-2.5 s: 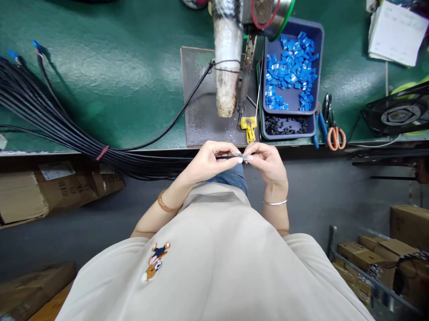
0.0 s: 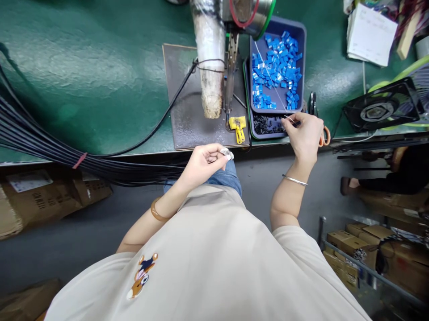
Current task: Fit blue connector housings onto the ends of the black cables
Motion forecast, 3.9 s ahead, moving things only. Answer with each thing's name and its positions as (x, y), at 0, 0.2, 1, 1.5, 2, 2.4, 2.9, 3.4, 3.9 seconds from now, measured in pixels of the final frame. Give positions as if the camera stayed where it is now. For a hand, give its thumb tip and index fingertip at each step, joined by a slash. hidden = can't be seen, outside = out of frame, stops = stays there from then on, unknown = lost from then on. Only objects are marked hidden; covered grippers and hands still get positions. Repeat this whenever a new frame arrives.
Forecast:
black cable with foil-wrapped end: (222, 152) (221, 152) (219, 143) (221, 147) (221, 145) (221, 144) (223, 146) (220, 149) (222, 144)
small black plastic insert: hidden hidden hidden (241, 141) (238, 145) (231, 147) (232, 147) hidden hidden
left hand: (232, 157)/(230, 159) (233, 159)/(230, 160) (228, 150)/(226, 151) (231, 153)/(226, 157) (232, 151)/(225, 154) (232, 148)/(225, 152) (231, 150)/(228, 154) (229, 157)/(228, 155) (227, 162)/(230, 152)
right hand: (282, 117)/(284, 123) (280, 117)/(283, 124) (272, 121)/(273, 123) (246, 143)/(241, 141) (239, 150)/(236, 144) (233, 147)/(230, 147) (234, 146)/(232, 149) (232, 148)/(228, 152) (226, 154)/(230, 162)

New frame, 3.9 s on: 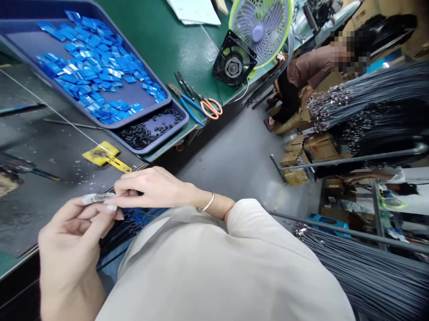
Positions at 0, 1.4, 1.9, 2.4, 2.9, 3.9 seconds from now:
black cable with foil-wrapped end: (90, 199) (65, 221) (68, 211) (65, 207) (65, 204) (70, 206)
left hand: (124, 208)/(110, 200) (86, 216)/(89, 216) (87, 210)/(88, 215) (87, 204)/(88, 210) (87, 201)/(88, 205) (88, 204)/(93, 212)
right hand: (113, 202)/(131, 203) (165, 108)/(168, 110) (146, 90)/(147, 89) (125, 129)/(134, 131) (102, 197)/(97, 198) (104, 198)/(107, 200)

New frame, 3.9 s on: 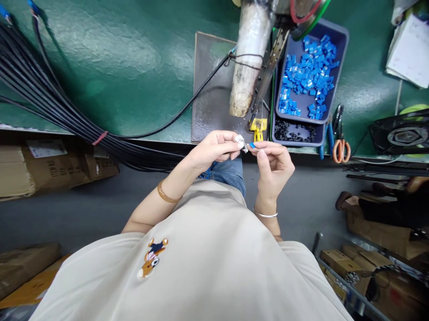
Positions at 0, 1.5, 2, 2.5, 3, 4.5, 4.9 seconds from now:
black cable with foil-wrapped end: (239, 140) (238, 152) (238, 142) (236, 139) (239, 138) (239, 128) (239, 128)
blue connector housing: (252, 145) (243, 141) (258, 143) (247, 148) (251, 140) (251, 129) (249, 130)
left hand: (247, 146)/(239, 152) (246, 162)/(239, 162) (249, 152)/(241, 151) (247, 147)/(239, 149) (245, 144)/(242, 148) (247, 132)/(244, 136) (245, 133)/(243, 137)
right hand: (260, 152)/(259, 154) (243, 160)/(246, 159) (265, 152)/(262, 149) (249, 156)/(249, 155) (255, 151)/(256, 152) (255, 139)/(253, 143) (253, 140)/(253, 146)

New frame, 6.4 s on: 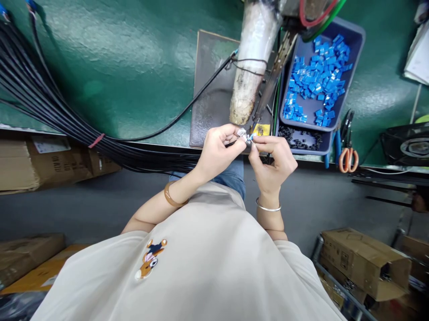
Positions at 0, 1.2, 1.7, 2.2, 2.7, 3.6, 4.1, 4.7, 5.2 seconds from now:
black cable with foil-wrapped end: (240, 134) (241, 140) (241, 135) (241, 137) (240, 137) (238, 153) (239, 166) (234, 157) (235, 157)
blue connector housing: (251, 138) (250, 143) (252, 139) (251, 141) (252, 139) (256, 155) (251, 165) (248, 160) (250, 159)
left hand: (245, 140)/(243, 145) (244, 146)/(239, 151) (245, 144)/(240, 148) (242, 145)/(238, 150) (244, 143)/(244, 145) (247, 159)/(244, 156) (244, 173)/(244, 169) (246, 169)/(238, 167) (246, 165)/(237, 169)
right hand: (254, 146)/(253, 151) (254, 148)/(252, 151) (254, 145)/(252, 150) (254, 147)/(252, 153) (252, 145)/(252, 150) (260, 157)/(259, 158) (252, 153)/(254, 157) (250, 163)/(246, 152) (251, 162)/(249, 155)

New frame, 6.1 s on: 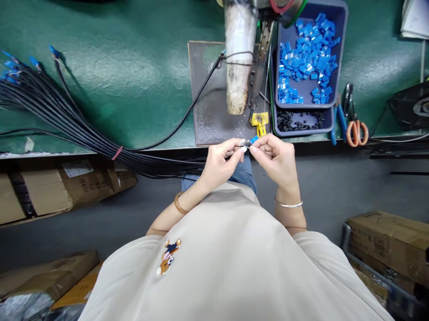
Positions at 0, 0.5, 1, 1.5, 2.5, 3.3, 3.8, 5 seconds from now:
black cable with foil-wrapped end: (240, 144) (241, 143) (239, 140) (239, 130) (239, 128) (240, 127) (238, 132) (238, 131)
blue connector housing: (254, 140) (254, 140) (253, 137) (252, 129) (252, 126) (254, 122) (252, 127) (251, 126)
left hand: (246, 148)/(246, 152) (248, 146)/(247, 149) (246, 141)/(243, 148) (246, 130)/(243, 137) (251, 130)/(244, 137) (248, 127)/(247, 131) (249, 134)/(244, 136) (246, 132)/(246, 135)
right hand: (251, 148)/(254, 152) (258, 136)/(254, 135) (279, 138)/(284, 124) (255, 136)/(255, 139) (256, 135)/(256, 139) (255, 131)/(254, 136) (258, 130)/(255, 134) (253, 135)/(252, 139)

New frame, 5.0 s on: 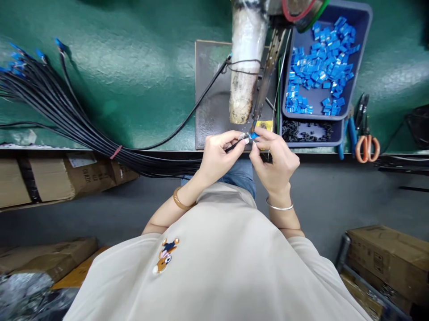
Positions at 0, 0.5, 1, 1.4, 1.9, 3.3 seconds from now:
left hand: (248, 142)/(248, 143) (249, 139)/(250, 141) (246, 141)/(247, 142) (248, 138)/(249, 140) (249, 143)/(249, 144) (258, 140)/(248, 140)

